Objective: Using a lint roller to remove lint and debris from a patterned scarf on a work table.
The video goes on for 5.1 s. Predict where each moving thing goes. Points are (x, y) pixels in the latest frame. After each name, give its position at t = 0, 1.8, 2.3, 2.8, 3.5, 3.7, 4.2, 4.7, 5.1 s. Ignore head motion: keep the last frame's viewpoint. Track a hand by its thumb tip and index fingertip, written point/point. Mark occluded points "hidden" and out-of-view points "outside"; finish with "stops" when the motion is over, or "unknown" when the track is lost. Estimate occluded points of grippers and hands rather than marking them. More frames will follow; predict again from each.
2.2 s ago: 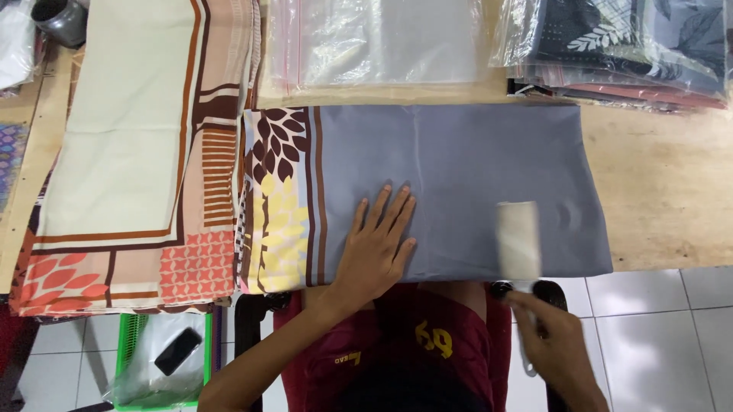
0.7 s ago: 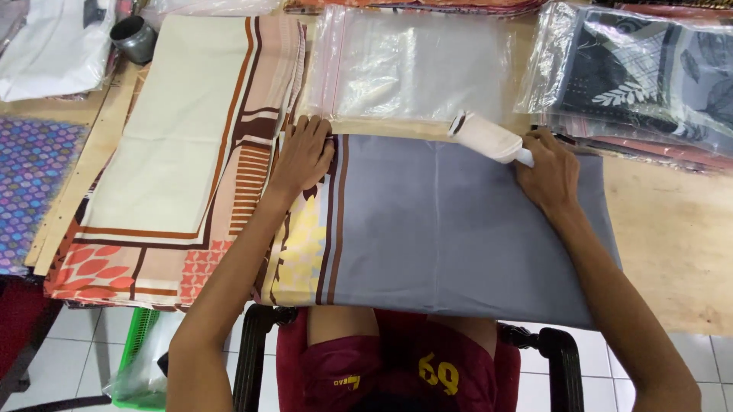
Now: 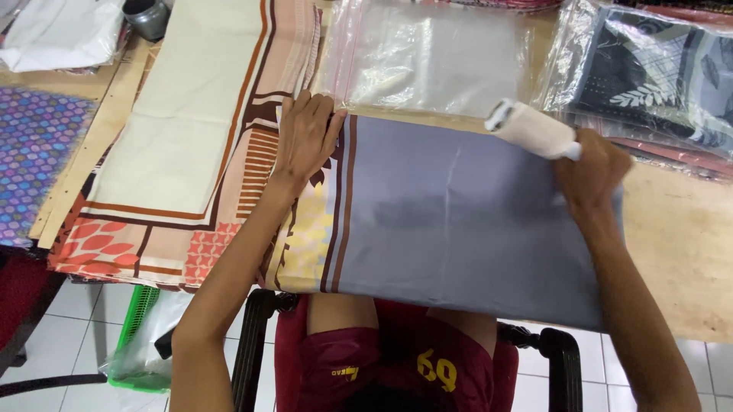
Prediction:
white lint roller: (538, 133) hidden hidden (519, 30) (501, 274) (509, 280) (531, 280) (523, 280) (535, 258)
grey-blue patterned scarf: (447, 215) hidden hidden (447, 160) (447, 160) (447, 160) (447, 178) (447, 175) (448, 170)

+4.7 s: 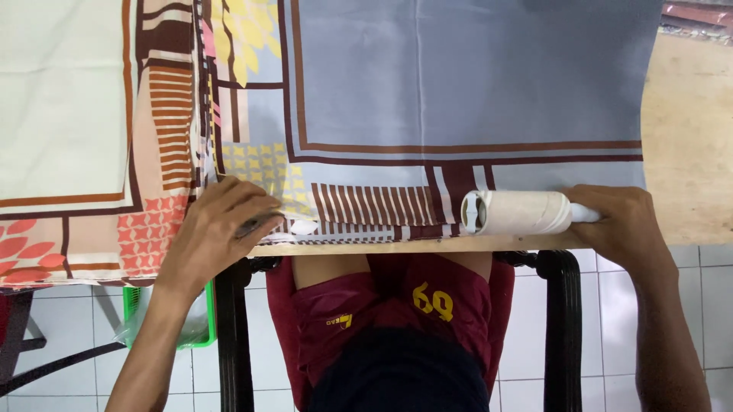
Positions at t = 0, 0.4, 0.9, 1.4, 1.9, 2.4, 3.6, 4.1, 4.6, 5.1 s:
white lint roller: (525, 212) (537, 183) (553, 163) (678, 121) (641, 140) (621, 132) (631, 19) outside (652, 6) (657, 76)
grey-blue patterned scarf: (426, 92) (426, 84) (423, 80) (427, 85) (423, 76) (418, 66) (422, 51) (424, 72) (432, 71) (427, 86)
left hand: (281, 219)/(277, 205) (266, 197)/(270, 205) (289, 219)/(289, 209) (284, 240)/(287, 218) (279, 245)/(283, 232) (284, 261)/(289, 238) (228, 48)/outside (197, 26)/(197, 32) unknown
right hand: (573, 213)/(561, 210) (559, 210)/(564, 205) (573, 193)/(567, 177) (652, 164)/(683, 192) (642, 178)/(658, 177) (623, 176)/(640, 168) (630, 66)/(641, 77) (641, 42)/(643, 32) (647, 43)/(632, 70) (645, 132)/(652, 124)

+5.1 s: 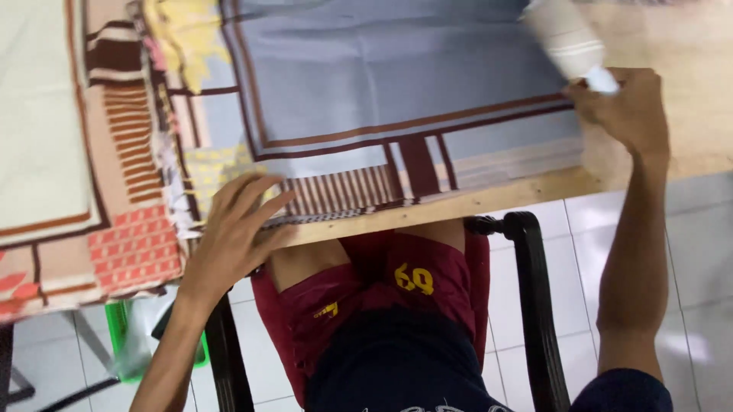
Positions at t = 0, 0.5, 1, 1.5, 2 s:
white lint roller: (569, 41) (584, 60) (604, 97) (481, 149) (500, 139)
left hand: (294, 229)/(295, 194) (281, 235)/(283, 218) (275, 242)/(278, 206) (249, 184)/(248, 172) (225, 219)/(240, 201)
right hand: (568, 92)/(574, 84) (580, 113)/(582, 109) (563, 167)/(586, 158) (514, 177)/(508, 162) (525, 171)/(533, 154)

